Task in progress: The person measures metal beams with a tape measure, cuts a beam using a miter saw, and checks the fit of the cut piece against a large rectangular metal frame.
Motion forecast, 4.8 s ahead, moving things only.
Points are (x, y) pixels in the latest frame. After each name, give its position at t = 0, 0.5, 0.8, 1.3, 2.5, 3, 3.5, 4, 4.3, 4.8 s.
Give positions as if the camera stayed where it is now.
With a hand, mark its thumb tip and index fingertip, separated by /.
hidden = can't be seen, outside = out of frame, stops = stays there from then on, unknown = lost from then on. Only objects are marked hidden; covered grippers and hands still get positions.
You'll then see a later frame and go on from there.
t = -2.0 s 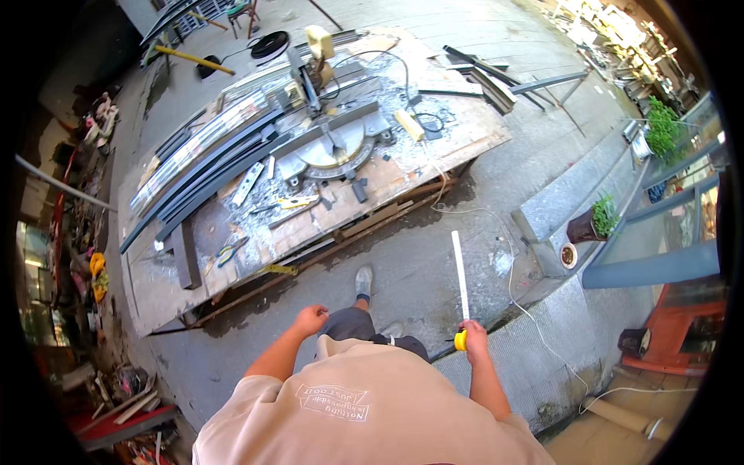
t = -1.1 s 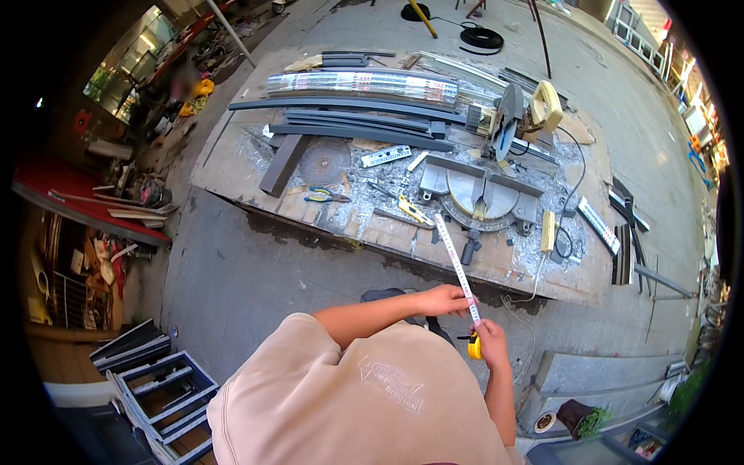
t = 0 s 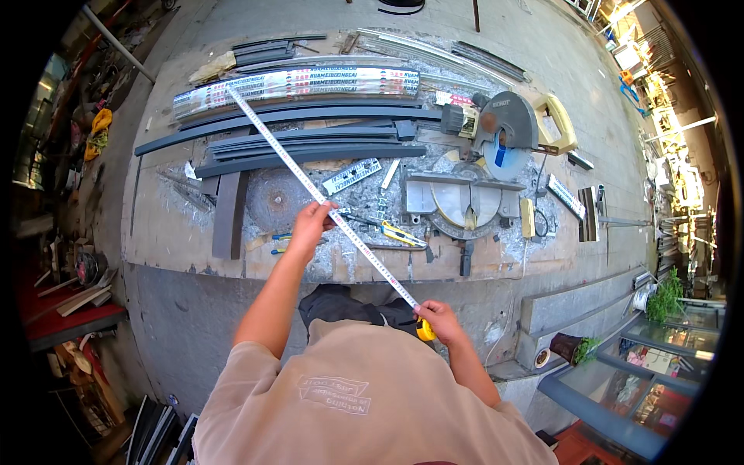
yellow tape measure: (425, 330) (439, 327) (442, 323) (438, 334) (502, 314) (439, 291) (435, 256) (436, 219) (430, 215) (420, 231)
left hand: (326, 203)/(335, 209) (302, 172)/(310, 176) (298, 138)/(304, 139) (299, 114)/(297, 119) (196, 164)/(203, 163) (212, 137)/(218, 136) (230, 126)/(234, 128) (245, 120)/(251, 124) (247, 122)/(251, 127) (208, 136)/(213, 138)
right hand: (415, 310)/(415, 315) (431, 311)/(431, 315) (437, 301)/(437, 307) (440, 313)/(439, 319) (558, 317)/(555, 326) (464, 286)/(457, 296) (439, 232)/(431, 241) (442, 203)/(435, 209) (442, 202)/(437, 207) (437, 224)/(429, 232)

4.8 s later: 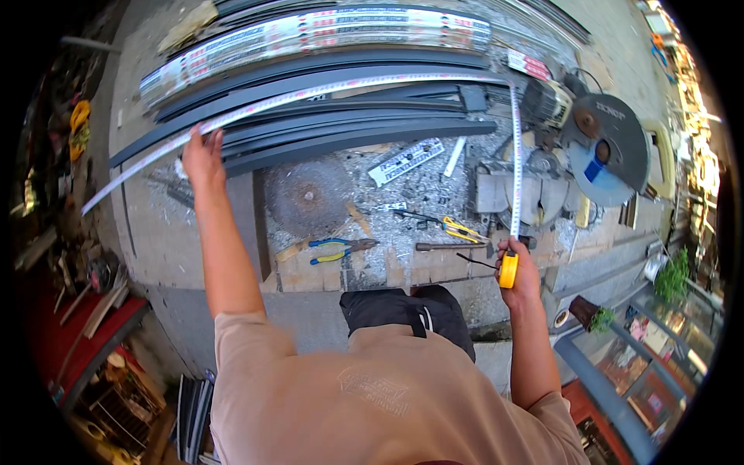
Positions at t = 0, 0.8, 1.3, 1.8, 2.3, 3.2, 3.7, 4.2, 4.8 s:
yellow tape measure: (508, 270) (470, 335) (519, 366) (508, 364) (532, 353) (562, 337) (534, 355) (584, 316) (556, 333)
long dark grey metal beam: hidden hidden hidden (651, 216) (651, 216) (654, 221) (643, 200) stops
left hand: (193, 128)/(201, 126) (426, 274)/(431, 272) (550, 326)/(549, 324) (565, 349)/(566, 344) (603, 321)/(602, 318) (644, 199)/(646, 191) (622, 177)/(625, 161) (620, 166)/(622, 153) (621, 183)/(624, 164)
right hand: (514, 239)/(503, 246) (462, 311)/(455, 306) (531, 351)/(519, 348) (521, 352)/(512, 352) (488, 374)/(478, 378) (571, 329)/(565, 331) (542, 349)/(533, 353) (592, 307)/(584, 310) (560, 326)/(556, 327)

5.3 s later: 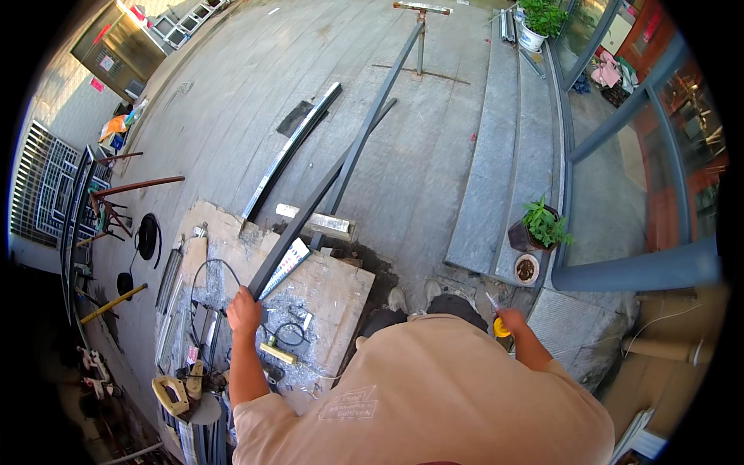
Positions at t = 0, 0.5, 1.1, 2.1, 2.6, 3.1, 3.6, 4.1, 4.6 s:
yellow tape measure: (501, 328) (510, 313) (457, 286) (318, 390) (287, 405) (280, 422) (282, 433) (286, 434) (280, 444)
long dark grey metal beam: (320, 194) (305, 249) (317, 371) (295, 436) (270, 408) (269, 427) (266, 430) (270, 418) (263, 426)
left hand: (256, 303)/(245, 298) (271, 397)/(256, 396) outside outside outside unknown
right hand: (494, 313)/(496, 318) (498, 303)/(502, 308) (439, 277)/(446, 285) (290, 382)/(298, 390) (262, 394)/(268, 402) (262, 416)/(268, 423) (258, 422)/(265, 429) (263, 425)/(271, 430) (258, 435)/(269, 440)

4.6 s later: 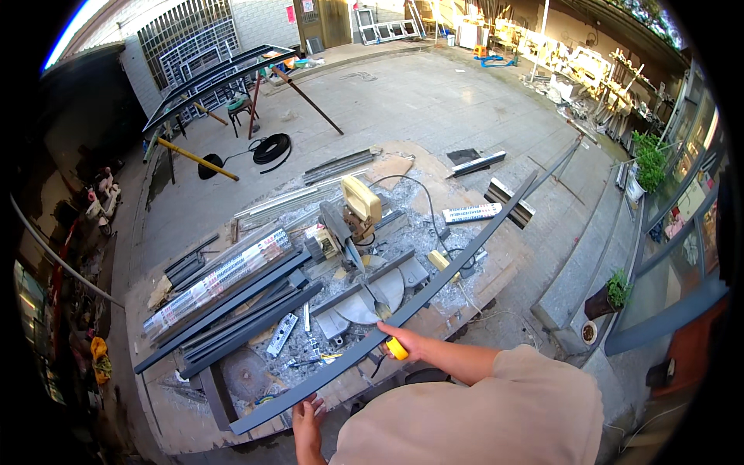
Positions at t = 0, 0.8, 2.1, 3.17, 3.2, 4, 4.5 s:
yellow tape measure: (396, 349) (440, 339) (432, 308) (435, 300) (435, 300) hidden hidden
long dark grey metal beam: (407, 312) (357, 343) (334, 340) (340, 329) (340, 329) (314, 345) (320, 347)
left hand: (313, 402)/(309, 394) (293, 379)/(293, 375) (295, 363)/(304, 358) (299, 352)/(303, 349) (299, 352)/(303, 349) (230, 383)/(235, 374) (285, 365)/(301, 362)
right hand: (380, 324)/(380, 340) (420, 316)/(421, 330) (407, 309)/(397, 290) (411, 304)/(401, 282) (412, 303)/(402, 281) (419, 287)/(414, 275) (337, 336)/(340, 334)

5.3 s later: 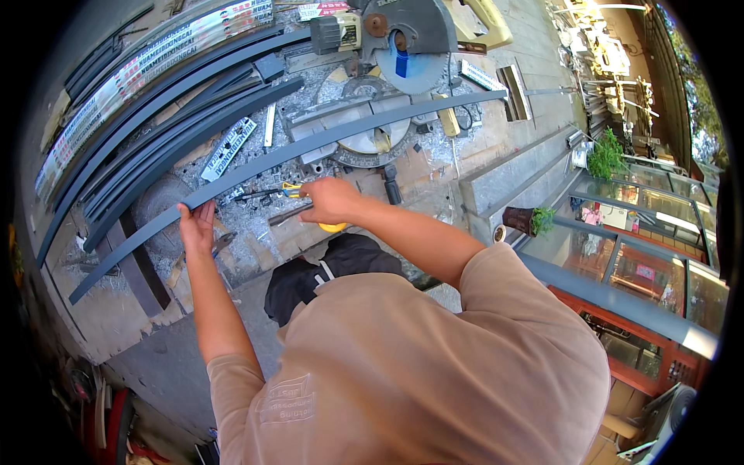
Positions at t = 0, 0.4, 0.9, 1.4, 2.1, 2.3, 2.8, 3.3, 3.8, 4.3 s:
yellow tape measure: (334, 226) (338, 243) (392, 229) (446, 213) (392, 203) (442, 184) (396, 163) (356, 156) (349, 155) (347, 151)
long dark grey metal beam: (296, 149) (273, 139) stops
left hand: (178, 203)/(195, 197) (283, 216)/(286, 209) (379, 224)/(379, 208) (221, 175)/(219, 162) (269, 207)/(277, 201) (203, 235)/(212, 229) (167, 227)/(173, 221) (178, 210)/(185, 205) (177, 219)/(175, 220) (200, 197)/(201, 185)
right hand: (302, 219)/(307, 198) (303, 229)/(312, 196) (377, 221)/(359, 195) (445, 209)/(435, 205) (383, 198)/(379, 195) (416, 176)/(415, 172) (369, 153)/(379, 153) (329, 147)/(341, 148) (329, 141)/(340, 141) (327, 139)/(337, 139)

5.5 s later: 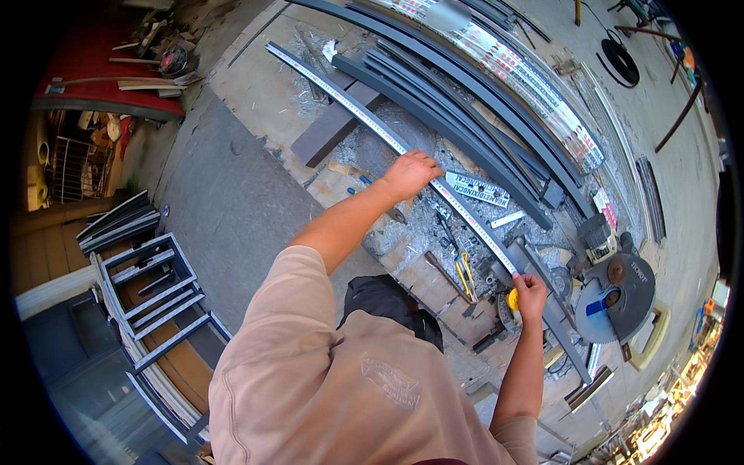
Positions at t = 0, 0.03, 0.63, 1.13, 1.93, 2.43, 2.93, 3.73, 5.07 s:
yellow tape measure: (514, 300) (515, 300) (541, 326) (543, 331) stops
yellow utility knife: (465, 273) (465, 273) (465, 273) (465, 273) (465, 281) (487, 286) (487, 303) (488, 302) hidden
left hand: (428, 178)/(437, 173) (427, 177)/(437, 172) (413, 175)/(431, 165) (406, 169)/(423, 159) (460, 274)/(465, 273) (487, 298)/(488, 281) (513, 280)/(511, 284) (512, 277)/(512, 284) unknown
right hand: (516, 275)/(519, 283) (516, 276)/(520, 283) (543, 304)/(546, 313) (545, 309)/(546, 318) stops

